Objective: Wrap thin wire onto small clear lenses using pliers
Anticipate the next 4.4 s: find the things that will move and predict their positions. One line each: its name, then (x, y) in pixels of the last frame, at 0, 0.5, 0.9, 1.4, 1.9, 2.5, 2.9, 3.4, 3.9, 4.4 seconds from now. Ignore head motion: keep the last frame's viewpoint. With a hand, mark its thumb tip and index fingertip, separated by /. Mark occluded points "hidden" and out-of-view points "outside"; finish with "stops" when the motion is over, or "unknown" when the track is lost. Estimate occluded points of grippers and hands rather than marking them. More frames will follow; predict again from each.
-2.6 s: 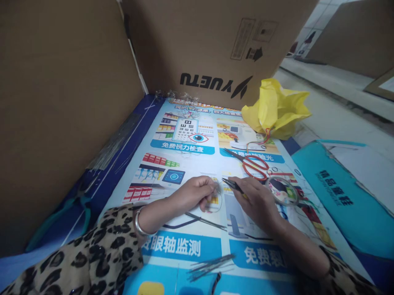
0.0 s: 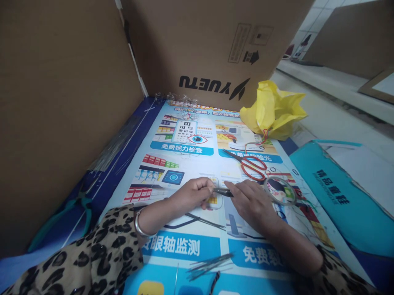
small dark pliers: (225, 192) (225, 191) (226, 191) (224, 190) (225, 190) (229, 191) (225, 194) (224, 194) (238, 184) (231, 191)
looped thin wire piece: (215, 193) (215, 193) (214, 190) (213, 190) (213, 188) (205, 177) (207, 182) (207, 183) (212, 191) (211, 192)
left hand: (216, 188)/(212, 194) (217, 188)/(212, 194) (214, 182)/(211, 191) (215, 184)/(211, 192) (216, 187)/(211, 193) (204, 173)/(203, 179) (205, 176)/(206, 183) (205, 177)/(205, 183) (209, 180)/(210, 188) (209, 182)/(209, 187)
right hand: (233, 193)/(225, 184) (233, 192)/(224, 183) (226, 195)/(222, 185) (230, 193)/(224, 183) (231, 193)/(225, 183) (225, 194)/(223, 187) (216, 200)/(223, 196) (215, 200)/(223, 196) (228, 188)/(232, 187) (226, 195)/(221, 183)

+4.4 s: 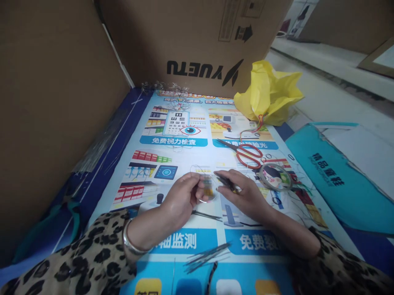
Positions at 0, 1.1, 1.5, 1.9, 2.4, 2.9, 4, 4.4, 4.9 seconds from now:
small dark pliers: (226, 182) (225, 192) (225, 191) (228, 179) (226, 181) (228, 177) stops
looped thin wire piece: (204, 185) (205, 186) (206, 187) (209, 188) (214, 192) (212, 191) (213, 189) stops
left hand: (202, 175)/(203, 180) (200, 176)/(201, 183) (202, 178)/(202, 184) (207, 184)/(208, 190) (212, 190)/(216, 195) (207, 182)/(210, 191) (209, 180)/(210, 186) (209, 186)/(209, 184) (212, 189)/(214, 187)
right hand: (221, 187)/(216, 175) (212, 204)/(220, 191) (214, 204)/(221, 190) (220, 192)/(224, 184) (220, 188)/(220, 187) (222, 187)/(220, 185) (220, 190)/(226, 193) stops

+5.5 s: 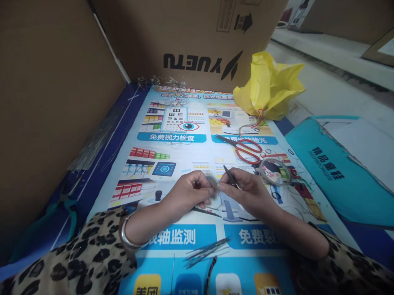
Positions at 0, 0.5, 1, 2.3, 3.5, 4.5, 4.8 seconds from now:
small dark pliers: (230, 176) (227, 178) (222, 173) (240, 163) (218, 173) stops
looped thin wire piece: (214, 189) (213, 195) (211, 193) (205, 173) stops
left hand: (217, 191)/(207, 190) (212, 189)/(210, 185) (210, 191)/(218, 187) (201, 166)/(201, 175) (202, 172)/(203, 179) stops
right hand: (220, 186)/(224, 188) (216, 184)/(220, 187) (214, 180)/(219, 186) (227, 167)/(220, 168) (219, 177)/(227, 172) (215, 178)/(223, 176) (215, 179)/(221, 177)

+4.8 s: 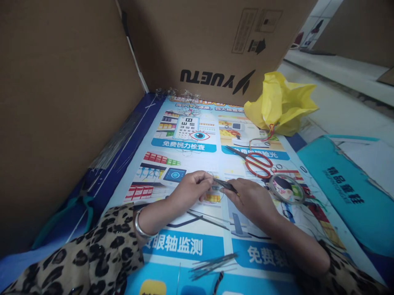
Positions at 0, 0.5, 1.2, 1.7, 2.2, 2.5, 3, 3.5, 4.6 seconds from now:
looped thin wire piece: (214, 185) (213, 185) (213, 184) (213, 184) (212, 184) (212, 184) (209, 178) (210, 181) (207, 177)
left hand: (214, 180)/(212, 187) (214, 182)/(213, 189) (213, 183)/(212, 189) (214, 180)/(212, 187) (212, 184)/(213, 188) (212, 184)/(213, 189) (204, 173)/(205, 172) (207, 179)/(212, 166) (214, 213)/(215, 207)
right hand: (224, 189)/(230, 188) (226, 189)/(234, 186) (227, 188)/(232, 186) (225, 187)/(230, 184) (229, 187)/(235, 185) (229, 188)/(235, 187) (234, 189)/(242, 185) (227, 183)/(232, 180) (227, 191)/(225, 184)

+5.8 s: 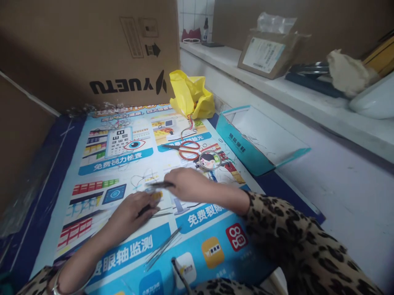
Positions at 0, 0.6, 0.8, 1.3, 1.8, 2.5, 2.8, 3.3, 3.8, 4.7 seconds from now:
small dark pliers: (161, 184) (227, 178) (226, 183) (226, 173) (230, 165) (230, 178) (227, 177) (228, 173) (253, 146) (239, 173)
left hand: (156, 210)/(158, 209) (155, 209)/(155, 211) (155, 209)/(155, 211) (154, 208)/(155, 210) (154, 208)/(155, 210) (154, 208)/(154, 211) (154, 208)/(154, 210) (154, 207)/(155, 209) (154, 207)/(156, 208) (225, 160)/(236, 157)
right hand: (169, 188)/(170, 187) (227, 183)/(229, 182) (231, 186)/(232, 185) (232, 180)/(232, 176) (227, 173)/(229, 174) (238, 181)/(235, 180) (236, 181)/(235, 178) (237, 176)/(236, 175) (256, 151)/(256, 148) (250, 175)/(245, 173)

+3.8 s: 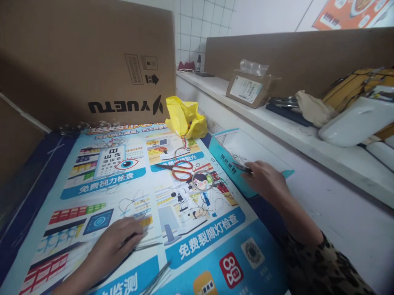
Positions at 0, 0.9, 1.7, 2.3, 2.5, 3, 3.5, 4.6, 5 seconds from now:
small dark pliers: (243, 168) (230, 196) (231, 157) (228, 154) (234, 147) (252, 123) (195, 180) (196, 180) (202, 180)
bunch of small wire pieces: hidden (231, 168) (240, 172) (235, 165) (235, 158) (247, 133) (193, 186) (192, 193) (194, 193)
left hand: (142, 237)/(144, 237) (216, 182)/(227, 178) (222, 184)/(231, 175) (224, 186)/(232, 173) (225, 187)/(234, 173) (231, 184)/(244, 166) unknown
right hand: (245, 173)/(245, 170) (241, 198)/(236, 195) (230, 166)/(237, 156) (230, 160)/(233, 156) (237, 153)/(239, 150) (254, 134)/(258, 135) (201, 189)/(202, 189) (196, 185)/(200, 188) (203, 186)/(206, 188)

